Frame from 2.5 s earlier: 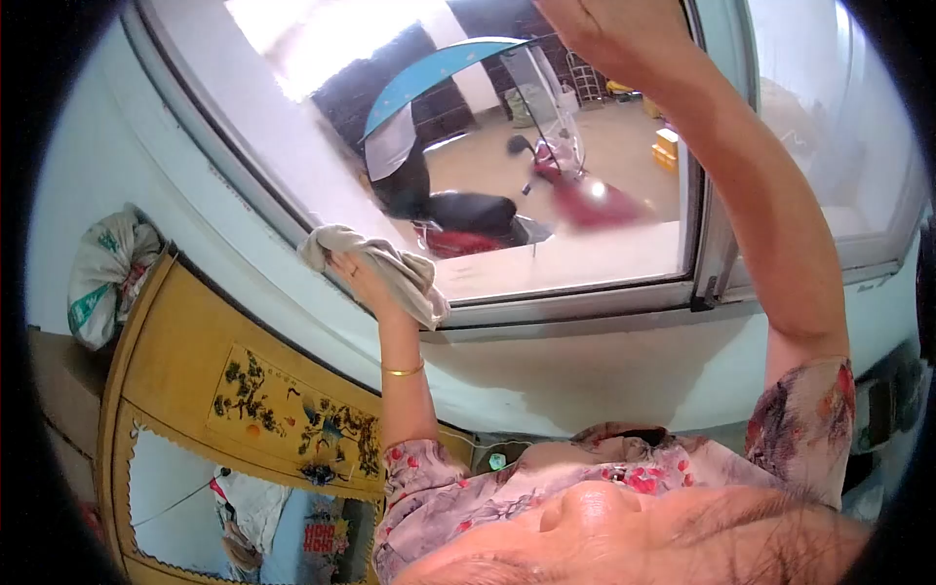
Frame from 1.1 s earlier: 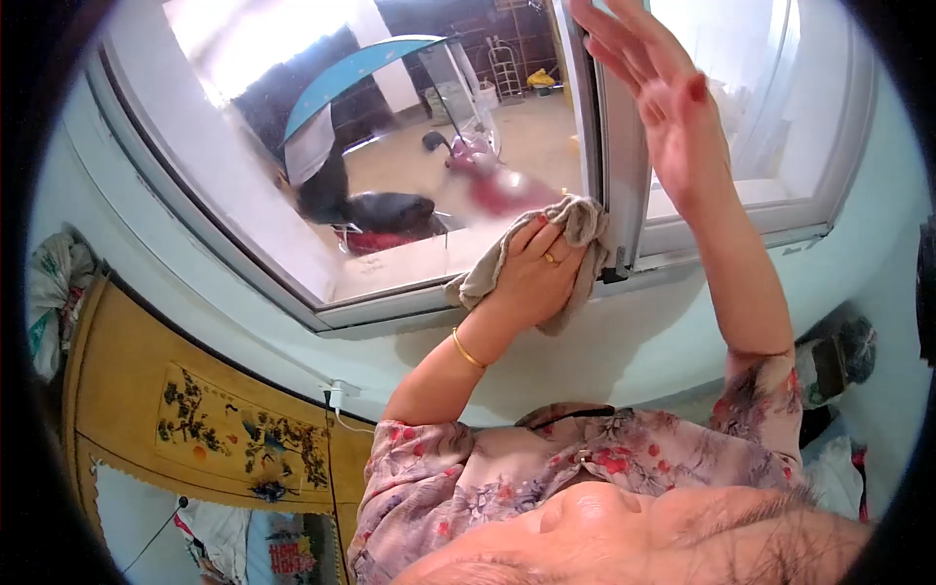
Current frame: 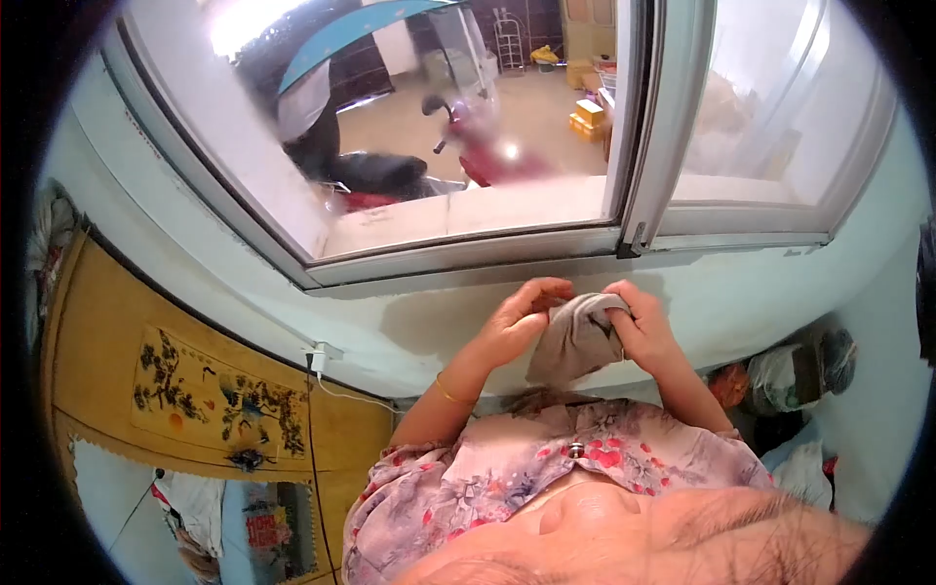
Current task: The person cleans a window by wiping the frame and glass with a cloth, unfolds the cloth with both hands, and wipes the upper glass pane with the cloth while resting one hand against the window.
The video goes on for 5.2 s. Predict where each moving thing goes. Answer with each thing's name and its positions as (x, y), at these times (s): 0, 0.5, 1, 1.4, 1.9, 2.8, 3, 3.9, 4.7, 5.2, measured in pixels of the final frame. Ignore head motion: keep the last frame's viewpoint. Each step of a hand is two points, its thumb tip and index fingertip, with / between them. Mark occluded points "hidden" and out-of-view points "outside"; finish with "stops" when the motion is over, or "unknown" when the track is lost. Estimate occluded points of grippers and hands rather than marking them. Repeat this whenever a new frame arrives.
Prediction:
gray-beige cleaning cloth: (576, 336) (586, 335) (579, 310) (567, 302) (677, 291) outside (515, 142) outside outside outside
left hand: (552, 317)/(569, 288) (548, 307)/(556, 299) (527, 265)/(529, 252) (537, 255)/(542, 240) (587, 327)/(612, 282) (443, 229)/(404, 189) (445, 230)/(405, 188) (450, 240)/(403, 197) (431, 248)/(383, 207) (401, 258)/(360, 213)
right hand: (609, 307)/(602, 298) (619, 305)/(614, 294) (622, 319)/(622, 300) (617, 313)/(612, 287) (620, 288)/(623, 246) (468, 1)/outside (490, 165)/(439, 117) outside outside (301, 24)/(278, 22)

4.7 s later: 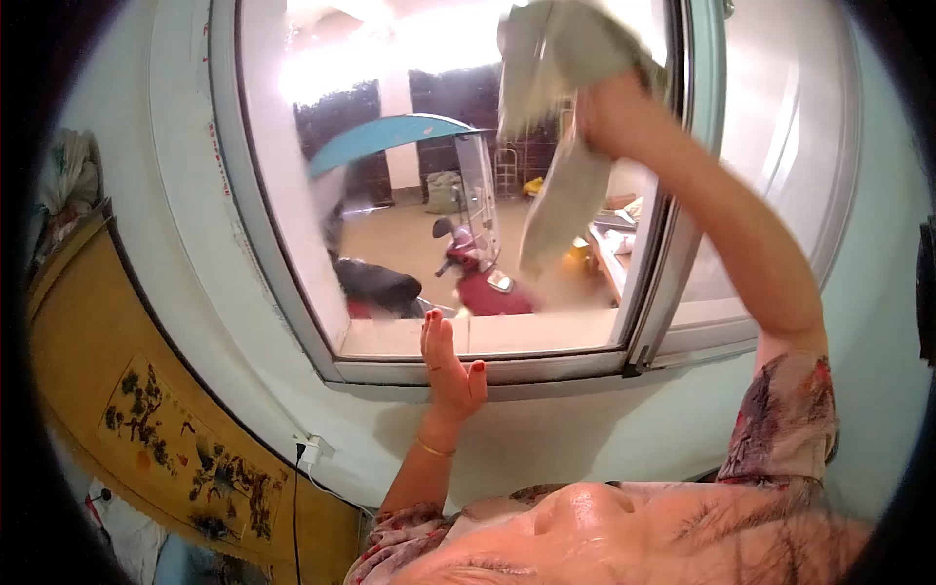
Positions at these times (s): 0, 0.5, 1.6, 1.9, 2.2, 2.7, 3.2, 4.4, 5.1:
gray-beige cleaning cloth: (566, 88) (420, 109) (503, 101) (304, 197) (408, 281) (430, 200) (460, 110) (603, 121) (657, 313)
left hand: (481, 360)/(444, 318) (459, 365)/(425, 319) (435, 263)/(385, 200) (424, 284)/(367, 227) (419, 326)/(369, 260) unknown
right hand: (584, 115)/(578, 106) (416, 133)/(395, 121) outside (355, 204)/(349, 201) (463, 300)/(445, 288) unknown

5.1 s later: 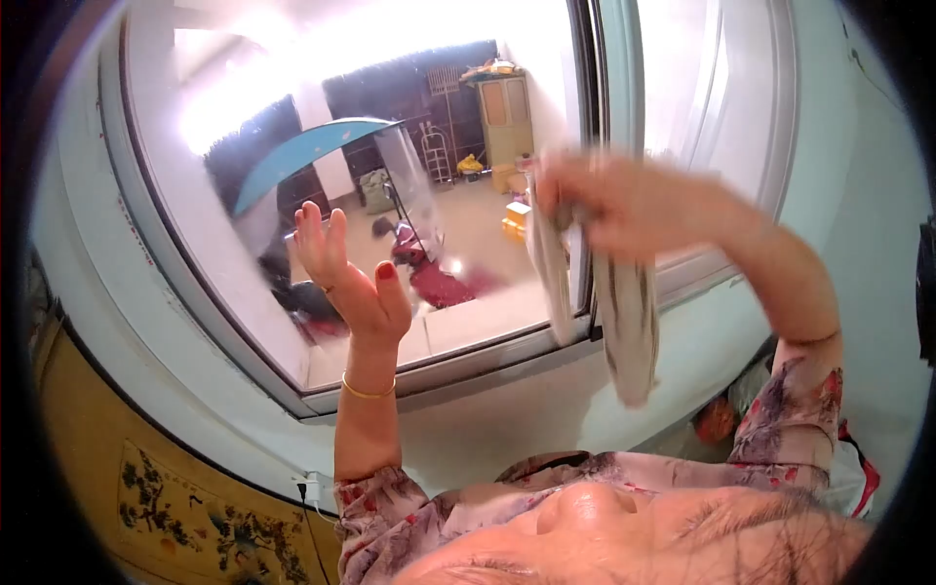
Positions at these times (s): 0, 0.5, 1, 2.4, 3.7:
gray-beige cleaning cloth: (607, 278) (593, 145) hidden (399, 150) (250, 121)
right hand: (598, 233)/(563, 221) (539, 32)/(501, 30) unknown

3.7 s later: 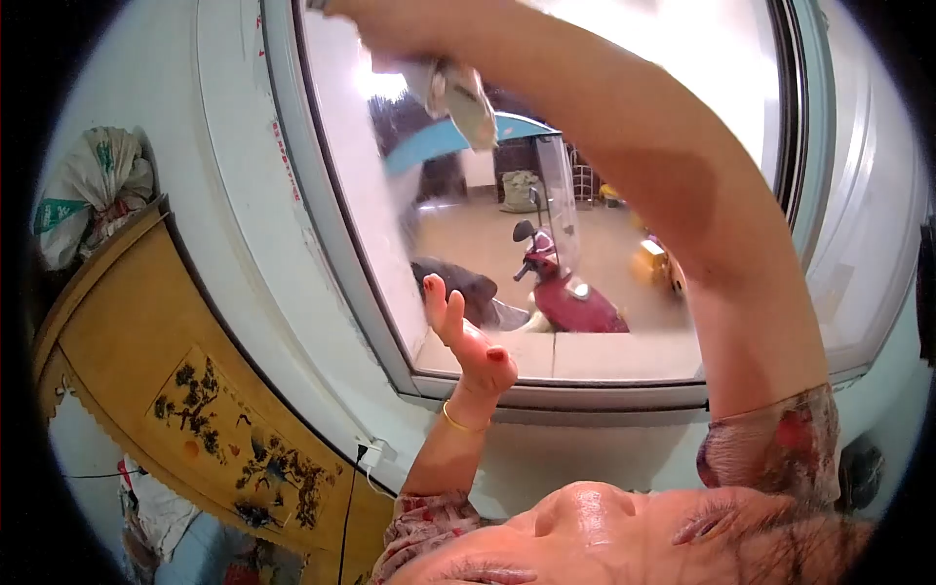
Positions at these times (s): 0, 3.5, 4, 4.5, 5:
gray-beige cleaning cloth: (450, 91) (744, 250) (660, 381) (677, 459) (698, 454)
left hand: (496, 354)/(450, 291) (470, 348)/(429, 297) (460, 346)/(420, 304) (664, 446)/(676, 406) (663, 435)/(675, 427)
right hand: (373, 25)/(339, 4) (738, 161)/(755, 112) (669, 422)/(658, 403) (692, 456)/(699, 424) (755, 463)/(764, 458)

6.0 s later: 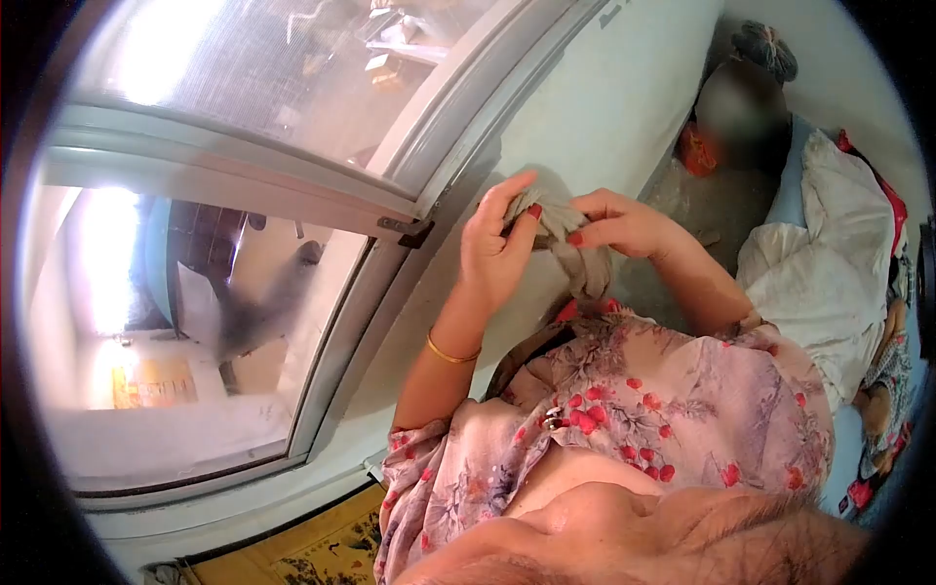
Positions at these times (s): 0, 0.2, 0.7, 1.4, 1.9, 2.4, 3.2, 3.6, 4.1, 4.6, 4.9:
gray-beige cleaning cloth: (563, 238) (592, 232) (598, 196) (574, 213) (571, 204) (571, 213) (639, 209) (656, 169) outside hidden hidden
left hand: (528, 214)/(528, 175) (513, 206)/(507, 177) (532, 226)/(554, 218) (485, 219)/(485, 199) (489, 230)/(481, 201) (490, 232)/(489, 221) (624, 300)/(643, 291) (549, 274)/(577, 209) unknown
right hand: (576, 241)/(550, 234) (603, 206)/(570, 186) (628, 205)/(602, 153) (663, 164)/(649, 139) (674, 167)/(655, 144) (670, 155)/(658, 147) (609, 186)/(612, 188) (618, 115)/(624, 126) outside unknown

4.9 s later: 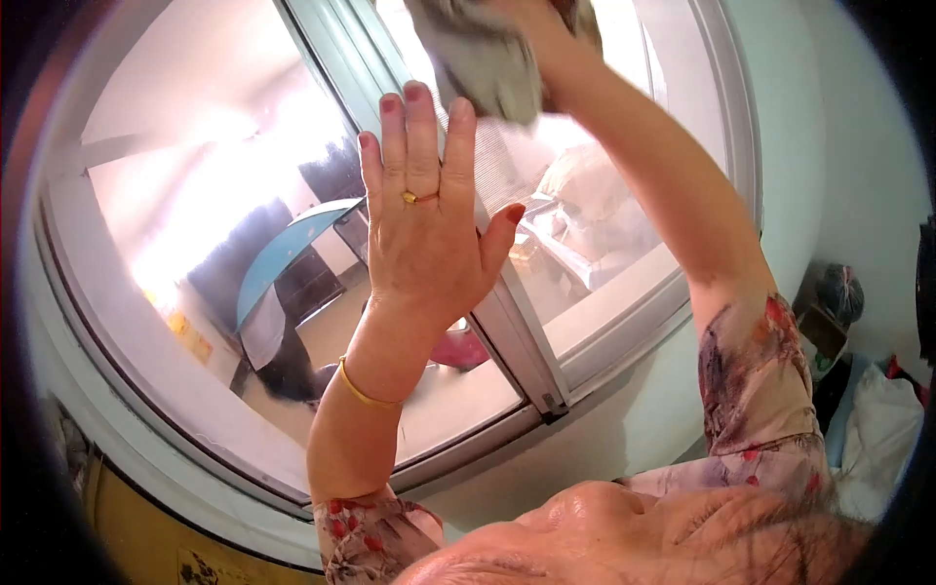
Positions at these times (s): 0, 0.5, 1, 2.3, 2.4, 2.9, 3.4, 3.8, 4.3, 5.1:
gray-beige cleaning cloth: (490, 47) (584, 303) (461, 35) (570, 231) (586, 303) (472, 55) (595, 294) (568, 151) (573, 125) (593, 35)
left hand: (510, 203)/(460, 105) (534, 208)/(445, 99) (536, 207)/(427, 102) (524, 225)/(421, 115) (523, 222)/(424, 115) (521, 208)/(421, 118) unknown
right hand: (460, 36)/(460, 12) (561, 329)/(530, 289) (469, 53)/(460, 34) (548, 285)/(531, 248) (568, 329)/(534, 288) (486, 78)/(468, 27) (560, 289)/(555, 263) (562, 195)/(554, 159) (549, 151)/(541, 108) (514, 3)/outside

